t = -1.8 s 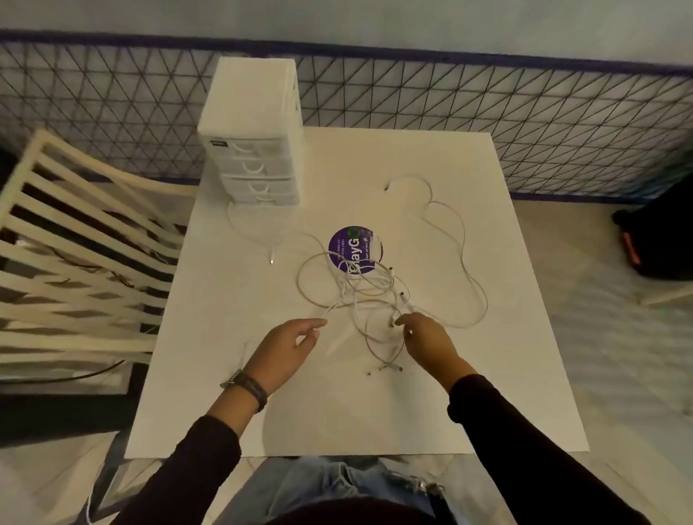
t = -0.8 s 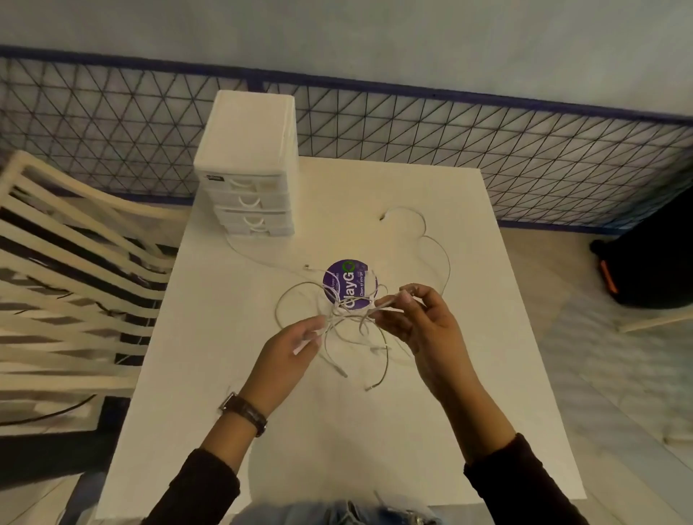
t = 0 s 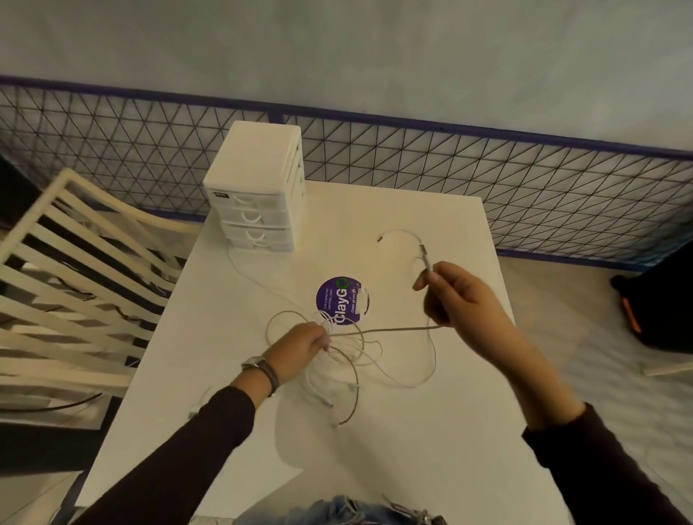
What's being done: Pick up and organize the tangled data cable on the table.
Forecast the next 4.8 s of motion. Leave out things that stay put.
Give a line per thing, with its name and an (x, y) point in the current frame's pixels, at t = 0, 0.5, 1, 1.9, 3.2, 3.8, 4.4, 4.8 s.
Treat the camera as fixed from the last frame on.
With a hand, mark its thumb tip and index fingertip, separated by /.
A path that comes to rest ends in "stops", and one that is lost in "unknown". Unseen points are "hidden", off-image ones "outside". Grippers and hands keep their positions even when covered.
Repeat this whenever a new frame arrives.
bunch of white data cables: (338, 344) (305, 332) (280, 344) (275, 352) (280, 331) (302, 321) (346, 271) (340, 272)
left hand: (324, 337)/(328, 350) (307, 278)/(313, 295) (229, 295)/(247, 302) (207, 417)/(215, 405) (284, 186)/(309, 194) (331, 316)/(317, 327) (350, 211)/(355, 239) (359, 214)/(359, 243)
right hand: (429, 271)/(417, 291) (456, 286)/(448, 302) (424, 289)/(406, 298) (358, 320)/(345, 328) (337, 223)/(327, 198) (438, 152)/(420, 117) (454, 219)/(436, 192) (462, 226)/(446, 197)

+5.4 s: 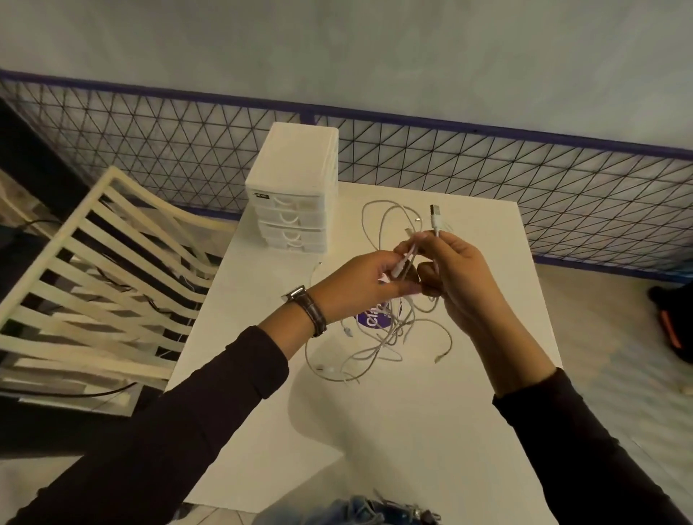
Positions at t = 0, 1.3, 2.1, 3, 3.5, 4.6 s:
bunch of white data cables: (392, 303) (391, 318) (375, 317) (386, 314) (381, 315) (375, 296)
left hand: (417, 285)/(416, 279) (375, 316)/(384, 298) (377, 299)/(370, 298) (346, 262)/(366, 261) (327, 258)/(344, 269) (379, 230)/(403, 234)
right hand: (416, 234)/(403, 244) (465, 257)/(456, 268) (468, 255)/(460, 265) (426, 309)/(425, 306) (418, 301)/(421, 307) (480, 268)/(460, 279)

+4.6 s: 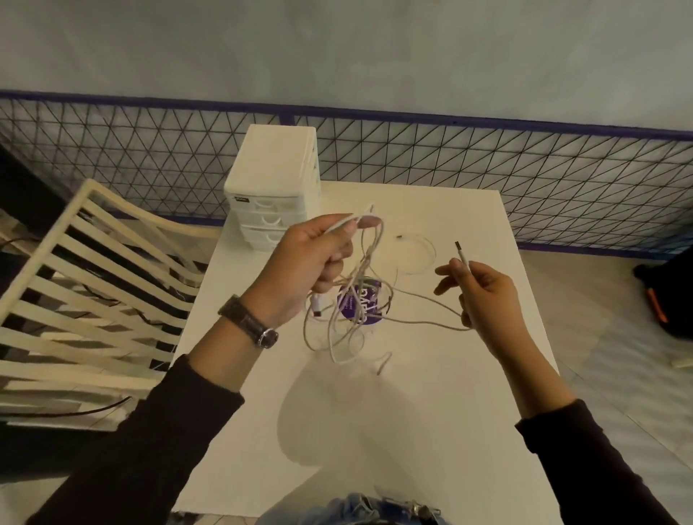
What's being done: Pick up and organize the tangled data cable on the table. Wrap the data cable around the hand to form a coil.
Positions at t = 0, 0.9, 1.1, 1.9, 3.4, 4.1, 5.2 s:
bunch of white data cables: (355, 290) (363, 308) (345, 322) (320, 329) (358, 347) (371, 364) (349, 349)
left hand: (352, 225)/(377, 227) (292, 282)/(283, 288) (262, 291)/(262, 295) (277, 296)/(277, 296) (389, 263)/(382, 229) (381, 242)/(393, 246) (300, 283)/(324, 285)
right hand: (458, 256)/(439, 268) (436, 265)/(437, 273) (462, 271)/(462, 279) (443, 313)/(445, 303) (389, 275)/(368, 284) (378, 293)/(359, 302) (421, 276)/(417, 260)

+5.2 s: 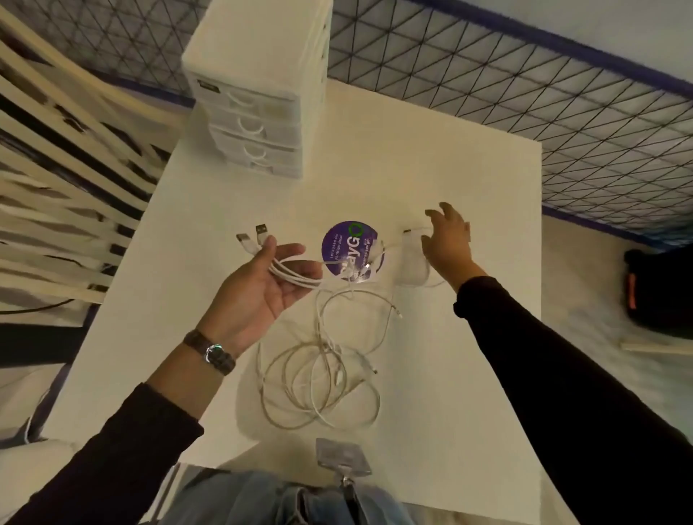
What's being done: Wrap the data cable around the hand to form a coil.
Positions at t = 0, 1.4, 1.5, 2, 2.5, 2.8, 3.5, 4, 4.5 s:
bunch of white data cables: (327, 341) (335, 408) (337, 410) (341, 407) (318, 367) (309, 361) (362, 345) (363, 334) (351, 342)
left hand: (275, 238)/(308, 253) (382, 293)/(408, 297) (377, 280)/(402, 298) (363, 263)/(385, 281) (331, 241)/(367, 232) (307, 235)/(347, 230) (210, 187)/(246, 180) (129, 181)/(155, 175) (154, 183)/(183, 181)
right hand: (427, 240)/(428, 218) (372, 330)/(361, 329) (376, 324)/(366, 327) (387, 326)/(396, 298) (336, 392)/(322, 384) (334, 390)/(331, 392) (442, 319)/(440, 323) (482, 340)/(501, 291) (476, 316)/(478, 307)

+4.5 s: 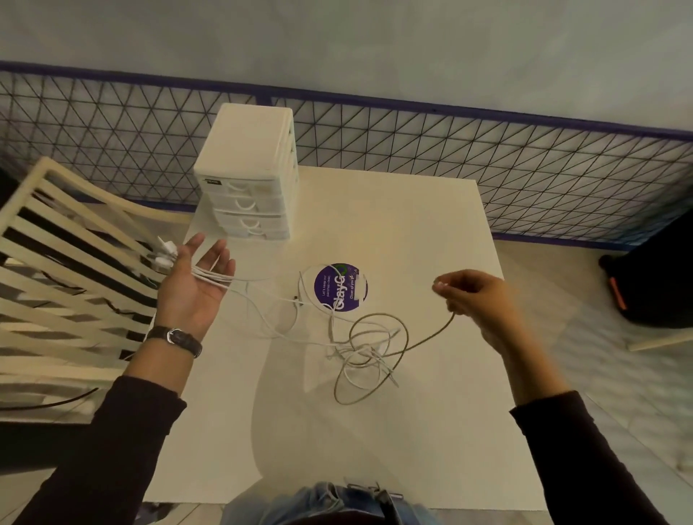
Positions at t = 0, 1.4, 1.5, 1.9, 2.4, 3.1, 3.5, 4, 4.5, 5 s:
bunch of white data cables: (341, 330) (340, 311) (336, 313) (329, 301) (331, 287) (315, 288) (297, 301) (289, 314) (305, 251) (333, 221)
left hand: (187, 241)/(207, 235) (324, 235)/(349, 237) (318, 229)/(340, 225) (282, 199)/(299, 193) (171, 207)/(186, 201) (120, 191)/(129, 182) (108, 201)/(111, 188) (215, 200)/(221, 198) (210, 97)/(217, 90) (131, 59)/(129, 39)
right hand: (429, 292)/(430, 287) (354, 264)/(361, 255) (351, 284)/(380, 262) (344, 312)/(340, 305) (468, 285)/(447, 296) (428, 320)/(457, 306) (495, 355)/(443, 330) (349, 339)/(350, 328) (336, 275)/(335, 281) (388, 254)/(399, 249)

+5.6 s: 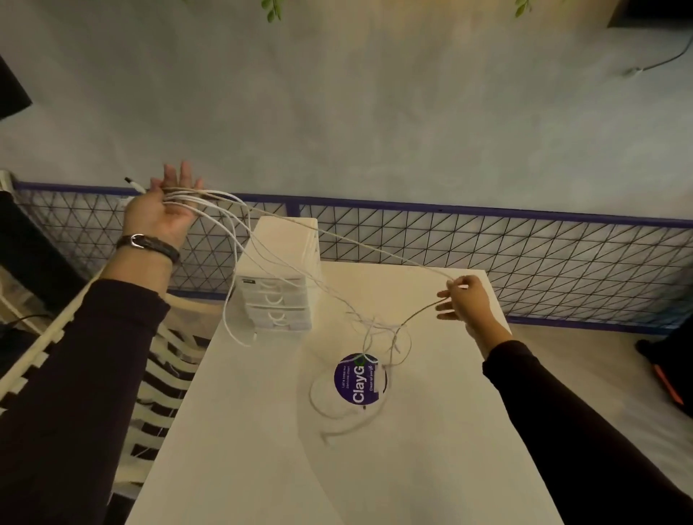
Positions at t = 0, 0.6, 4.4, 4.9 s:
bunch of white data cables: (330, 298) (306, 301) hidden (305, 359)
left hand: (162, 187)/(163, 173) (199, 159)/(201, 145) unknown
right hand: (447, 283)/(448, 285) (492, 249)/(451, 266) unknown

